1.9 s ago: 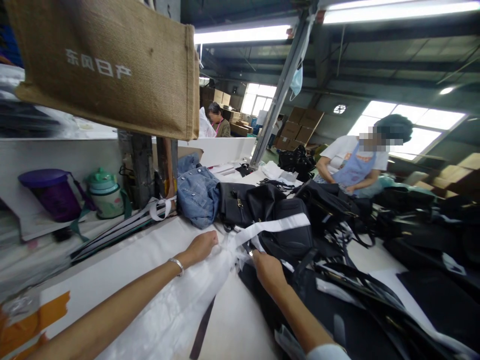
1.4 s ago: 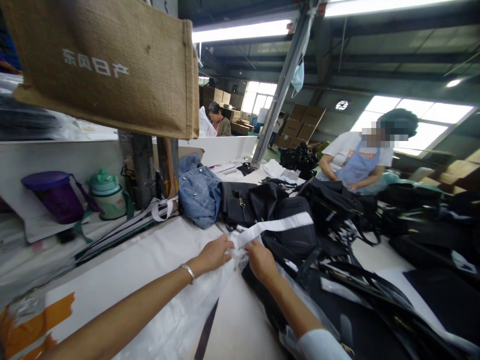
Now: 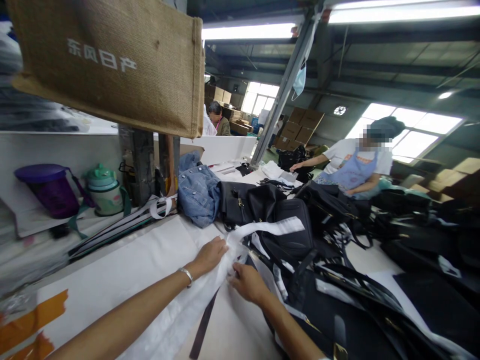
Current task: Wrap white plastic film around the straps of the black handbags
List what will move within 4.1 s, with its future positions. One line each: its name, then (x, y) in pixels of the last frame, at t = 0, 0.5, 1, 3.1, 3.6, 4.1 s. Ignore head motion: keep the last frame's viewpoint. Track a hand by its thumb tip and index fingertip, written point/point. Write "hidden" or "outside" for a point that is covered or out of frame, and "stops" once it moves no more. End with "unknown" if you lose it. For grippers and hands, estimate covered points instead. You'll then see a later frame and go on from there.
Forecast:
bundle of white plastic film sleeves: (187, 300) (186, 305) (187, 306) hidden (180, 301) (155, 326)
right hand: (232, 281)/(233, 280) (220, 309)/(211, 300) outside unknown

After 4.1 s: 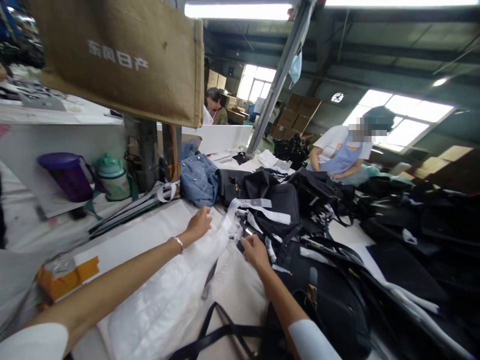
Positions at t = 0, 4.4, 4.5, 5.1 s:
black handbag with thin straps: (274, 340) outside outside outside
translucent plastic film sleeve: (221, 270) hidden outside outside
right hand: (240, 239)/(242, 243) outside outside outside

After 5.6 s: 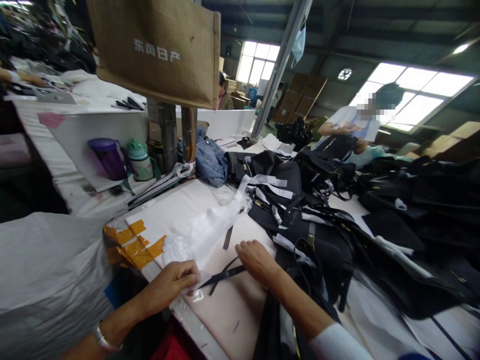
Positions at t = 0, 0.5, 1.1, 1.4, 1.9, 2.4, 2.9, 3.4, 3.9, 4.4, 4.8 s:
black handbag with thin straps: (289, 315) (297, 325) (307, 330) (317, 333) (318, 344) (318, 349) outside (338, 358) (316, 348) (303, 343) (299, 342)
translucent plastic film sleeve: (195, 290) (216, 280) (224, 273) (232, 271) (236, 282) (241, 284) (260, 303) (259, 298) (251, 297) (231, 270) (226, 250)
left hand: (201, 276)/(196, 286) (223, 277)/(220, 281) (232, 275)/(231, 277) (240, 279)/(240, 277) (242, 283)/(243, 280) (246, 286)/(247, 288) (263, 298)/(260, 307) (268, 291)/(260, 303) (265, 293)/(259, 304) (258, 274)/(256, 281) (265, 277)/(259, 283)
right hand: (245, 255)/(241, 256) (289, 277)/(283, 278) (306, 297)/(295, 294) (315, 300)/(303, 299) (323, 303)/(309, 298) (314, 305)/(301, 300) (300, 319)/(290, 311) (285, 321)/(280, 295) (279, 312)/(277, 291) (261, 287)/(261, 269) (267, 285)/(263, 276)

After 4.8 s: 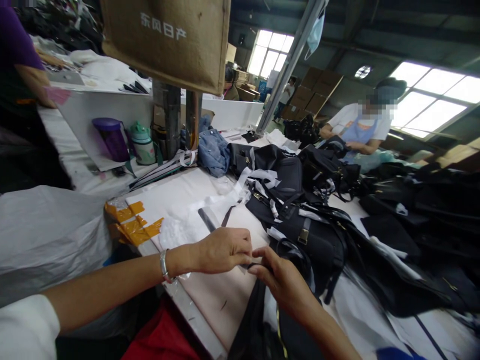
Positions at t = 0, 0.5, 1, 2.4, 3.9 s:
black handbag with thin straps: (277, 318) (281, 326) (284, 302) (289, 294) (280, 309)
translucent plastic film sleeve: (217, 232) (222, 234) (229, 241) (241, 257) (239, 226)
left hand: (252, 259)/(246, 264) (265, 263)/(261, 269) (278, 268)/(281, 257) (273, 296)/(270, 299) (188, 253)/(192, 250)
right hand: (253, 267)/(251, 259) (261, 275)/(259, 271) (277, 275)/(276, 284) (294, 307)/(284, 276) (247, 279)/(246, 283)

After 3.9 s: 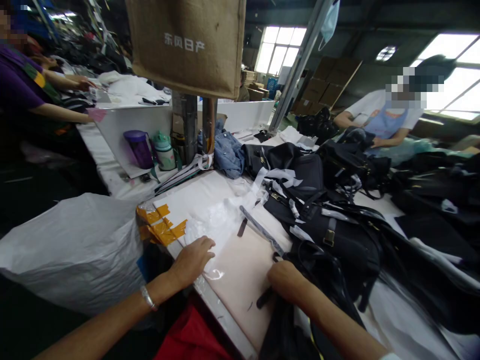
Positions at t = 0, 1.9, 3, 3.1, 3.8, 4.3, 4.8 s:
black handbag with thin straps: (311, 315) (315, 316) (315, 316) (315, 316) (315, 296) (327, 305) (322, 312)
translucent plastic film sleeve: (210, 265) hidden (235, 262) (231, 261) (219, 265) (247, 266) (247, 270)
left hand: (214, 254)/(217, 252) (244, 246)/(250, 230) (240, 264)/(237, 260) (237, 263)/(233, 262) (234, 251)/(230, 256) (246, 260)/(243, 270) (245, 259)/(243, 268)

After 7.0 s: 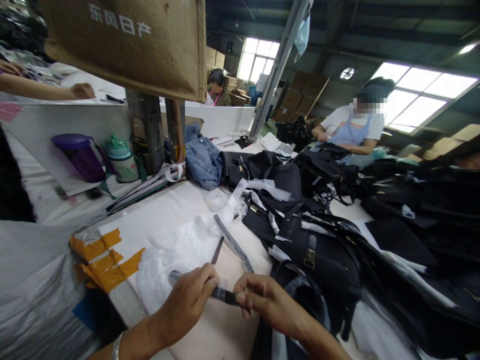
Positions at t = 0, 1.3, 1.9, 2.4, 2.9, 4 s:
black handbag with thin straps: (291, 320) outside outside outside outside outside
translucent plastic film sleeve: (214, 291) (217, 336) (169, 353) outside outside outside
left hand: (217, 280)/(216, 291) (225, 325)/(227, 335) outside unknown
right hand: (236, 298)/(235, 301) (234, 340)/(225, 336) unknown

